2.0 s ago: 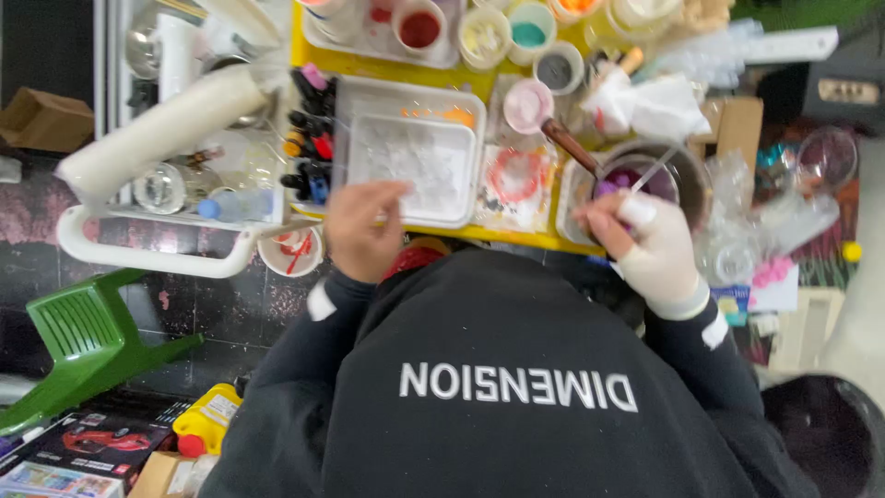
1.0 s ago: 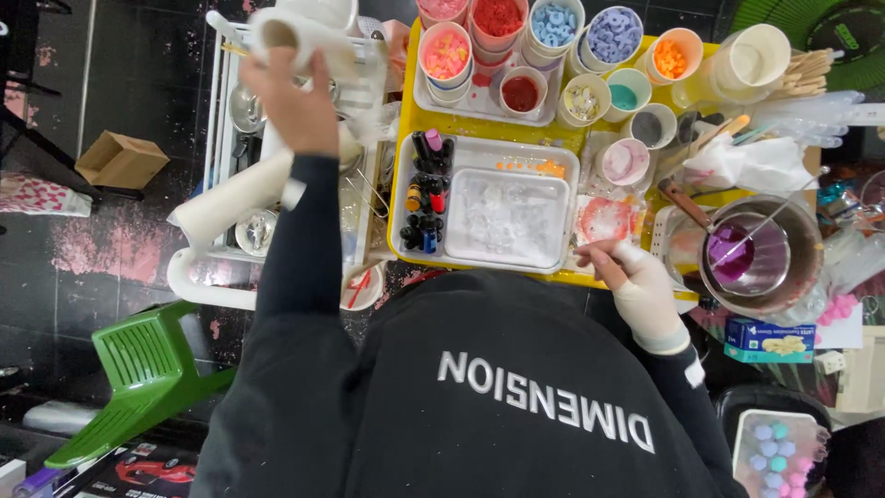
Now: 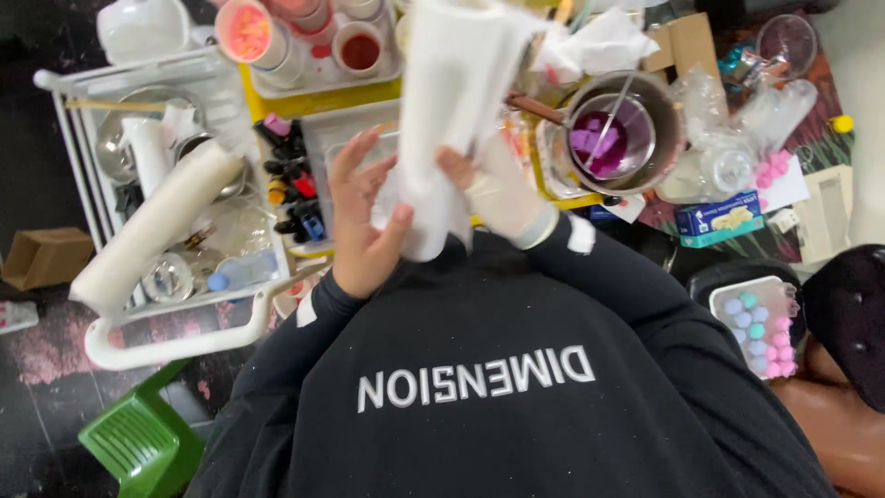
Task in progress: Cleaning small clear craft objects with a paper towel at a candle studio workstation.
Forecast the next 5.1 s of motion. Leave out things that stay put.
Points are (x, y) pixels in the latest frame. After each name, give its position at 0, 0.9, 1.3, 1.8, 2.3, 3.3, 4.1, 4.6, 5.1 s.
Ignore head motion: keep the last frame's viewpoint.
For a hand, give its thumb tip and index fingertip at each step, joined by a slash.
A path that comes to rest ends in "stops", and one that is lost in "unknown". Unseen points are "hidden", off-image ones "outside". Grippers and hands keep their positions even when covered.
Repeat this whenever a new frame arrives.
white paper towel roll: (449, 118) (349, 186) (349, 207) (337, 256) (328, 224) (92, 275) (154, 77) (172, 64) (174, 79)
white paper towel sheet: hidden (520, 144) (510, 159) (476, 155) (422, 162) (638, 149) (495, 130) (475, 151) (486, 144)
left hand: (404, 206)/(349, 146) (314, 170)/(357, 144) (354, 246)/(350, 162) (348, 327)/(373, 218) (362, 250)/(324, 180) outside (171, 65)/(97, 68) (194, 54)/(127, 48) (190, 70)/(131, 70)
right hand: (439, 149)/(442, 101) (642, 106)/(620, 97) (608, 154)/(692, 39) (395, 270)/(384, 189) (376, 212)/(402, 143) (714, 93)/(697, 98) (487, 139)/(511, 86) (469, 142)/(491, 103) (480, 138)/(496, 100)

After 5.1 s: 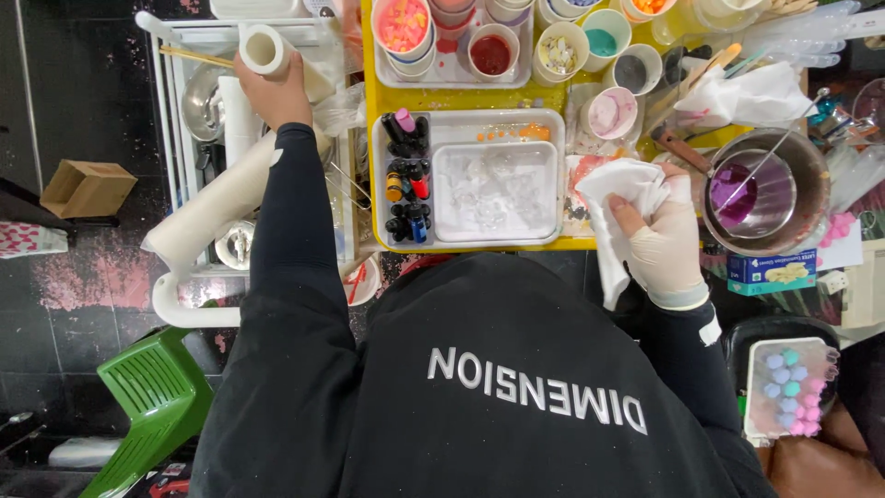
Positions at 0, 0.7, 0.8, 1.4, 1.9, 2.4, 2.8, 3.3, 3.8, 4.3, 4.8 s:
white paper towel roll: (278, 61) (314, 82) stops
white paper towel sheet: (618, 208) (593, 201) (579, 198) (615, 228) (588, 211) (578, 267) (599, 265) (581, 182) (610, 188) (642, 267) (673, 245)
left hand: (298, 56)/(240, 46) (373, 134)/(311, 111) (471, 191)/(434, 139) (554, 220)/(551, 192) (512, 217)/(512, 188) (444, 262)/(477, 261) (509, 270)/(526, 255) (501, 120)/(579, 111) (588, 225)/(588, 184) (569, 248)/(589, 264) (546, 236)/(555, 224)
right hand: (614, 201)/(640, 168) (611, 167)/(640, 142) (601, 169)/(636, 142) (701, 182)/(708, 122) (653, 226)/(623, 187) (674, 233)/(681, 242) (719, 254)/(684, 183) (611, 216)/(602, 185) (644, 216)/(632, 178) (667, 225)/(637, 181) (703, 262)/(686, 232)

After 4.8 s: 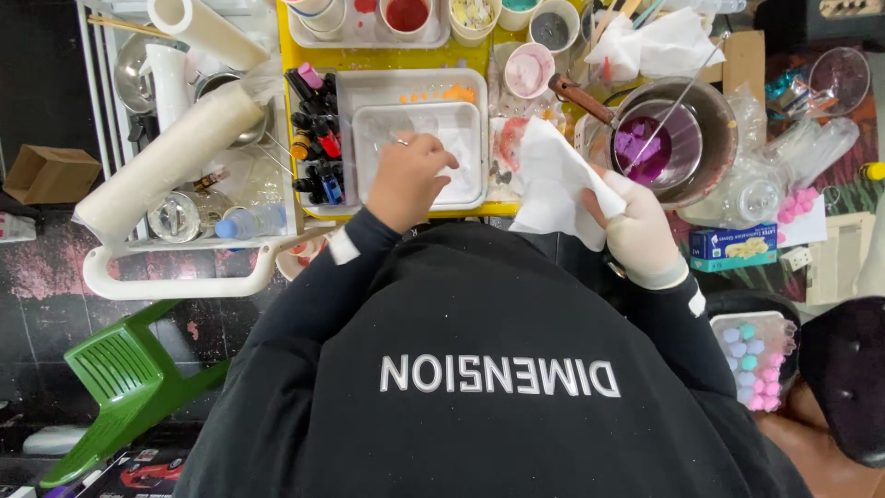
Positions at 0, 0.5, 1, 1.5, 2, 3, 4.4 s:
white paper towel sheet: (559, 183) (540, 190) (480, 155) (498, 187) (505, 155) (524, 175) (500, 196)
small clear craft piece: hidden (455, 150) hidden hidden hidden (484, 197) (477, 203)
left hand: (446, 183)/(453, 170) (461, 175)/(457, 171) (471, 204)/(482, 188) (469, 203)/(477, 195) (486, 204)/(485, 168) (493, 214)/(496, 159) (487, 209)/(491, 188)
right hand: (586, 198)/(570, 169) (564, 201)/(550, 186) (499, 177)/(480, 144) (496, 188)/(485, 152) (505, 185)/(509, 155) (507, 199)/(500, 164) (479, 215)/(489, 192)

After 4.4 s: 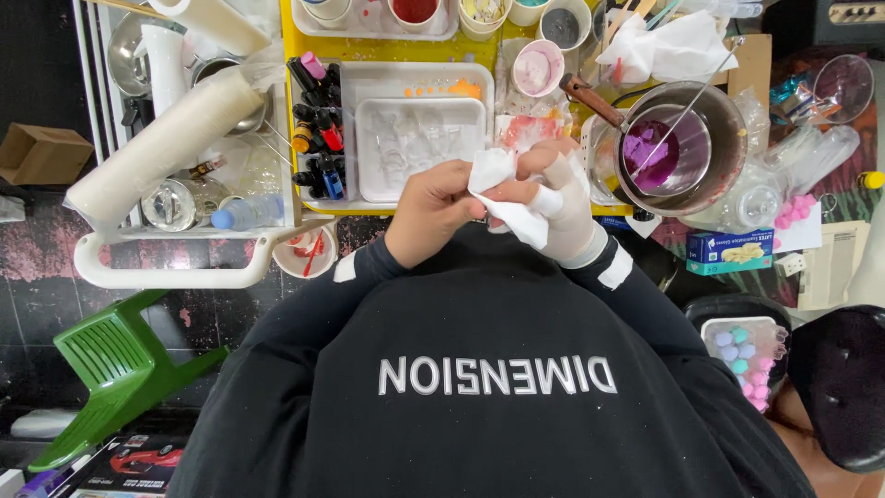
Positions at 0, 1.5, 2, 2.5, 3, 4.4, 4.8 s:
white paper towel sheet: (503, 196) (543, 170) (505, 195) (520, 161) (527, 156) (500, 199) (510, 191)
small clear craft piece: (478, 202) (495, 179) (485, 202) (478, 187) (488, 189) stops
left hand: (489, 209)/(494, 187) (507, 212)/(487, 126) (480, 216)/(463, 116) (482, 190)/(478, 128) (502, 219)/(499, 168) (507, 216)/(500, 167) (498, 214)/(496, 167)
right hand: (481, 215)/(493, 193) (564, 147)/(558, 138) (511, 207)/(504, 188) (516, 193)/(517, 184) (500, 198)/(508, 184) (508, 206)/(512, 207) (509, 207)/(515, 189)

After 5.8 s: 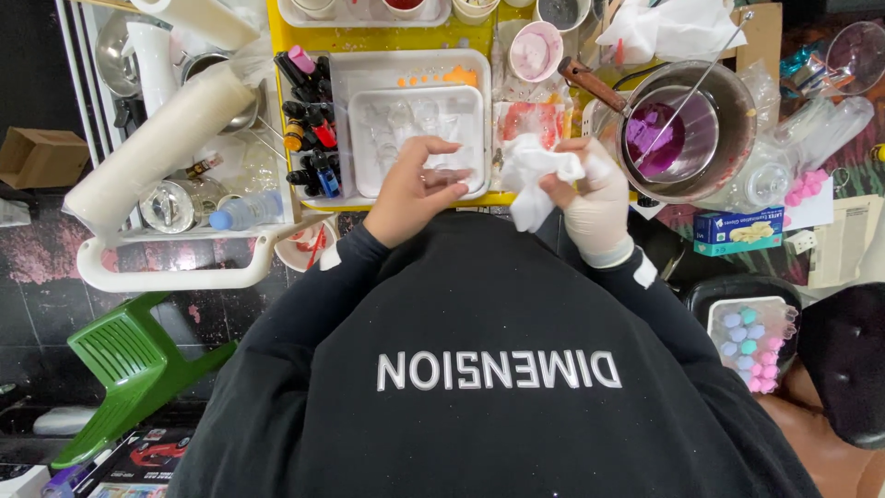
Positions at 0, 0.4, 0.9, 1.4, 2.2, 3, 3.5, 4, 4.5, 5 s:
white paper towel sheet: (534, 176) (530, 173) (530, 172) (527, 162) (483, 164) (509, 154) (511, 158) (507, 172) stops
left hand: (460, 188)/(454, 150) (464, 178)/(462, 160) (432, 151)/(443, 138) (433, 141)/(439, 140) (478, 192)/(478, 198) (492, 211)/(493, 145) (488, 190)/(494, 165) (493, 213)/(485, 166) (491, 200)/(488, 154) (483, 197)/(487, 167)
right hand: (540, 180)/(550, 167) (544, 178)/(548, 154) (551, 171)/(545, 151) (549, 162)/(541, 146) (491, 168)/(475, 156) (508, 186)/(517, 170) (501, 185)/(512, 167) (500, 202)/(487, 181) (515, 178)/(501, 165) (485, 197)/(489, 180)

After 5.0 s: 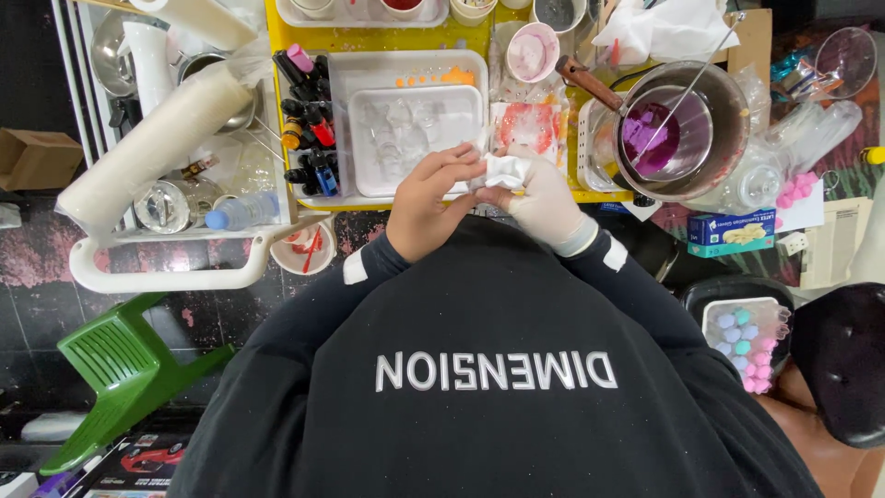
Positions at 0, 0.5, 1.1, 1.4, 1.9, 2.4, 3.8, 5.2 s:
white paper towel sheet: (503, 173) (485, 186) (510, 154) (473, 175) (502, 161) (511, 193) (542, 149) (517, 130)
small clear craft piece: (473, 183) (466, 177) (457, 169) (451, 164) (473, 183) hidden hidden hidden
left hand: (478, 196)/(482, 165) (454, 204)/(476, 177) (461, 193)/(448, 129) (456, 186)/(448, 127) (464, 206)/(485, 146) (497, 218)/(493, 173) (445, 118)/(438, 110) (488, 166)/(458, 138)
right hand: (480, 196)/(483, 179) (472, 192)/(457, 173) (513, 155)/(514, 129) (479, 194)/(464, 160) (528, 156)/(509, 128) (505, 189)/(497, 155) (545, 158)/(542, 163) (519, 150)/(517, 135)

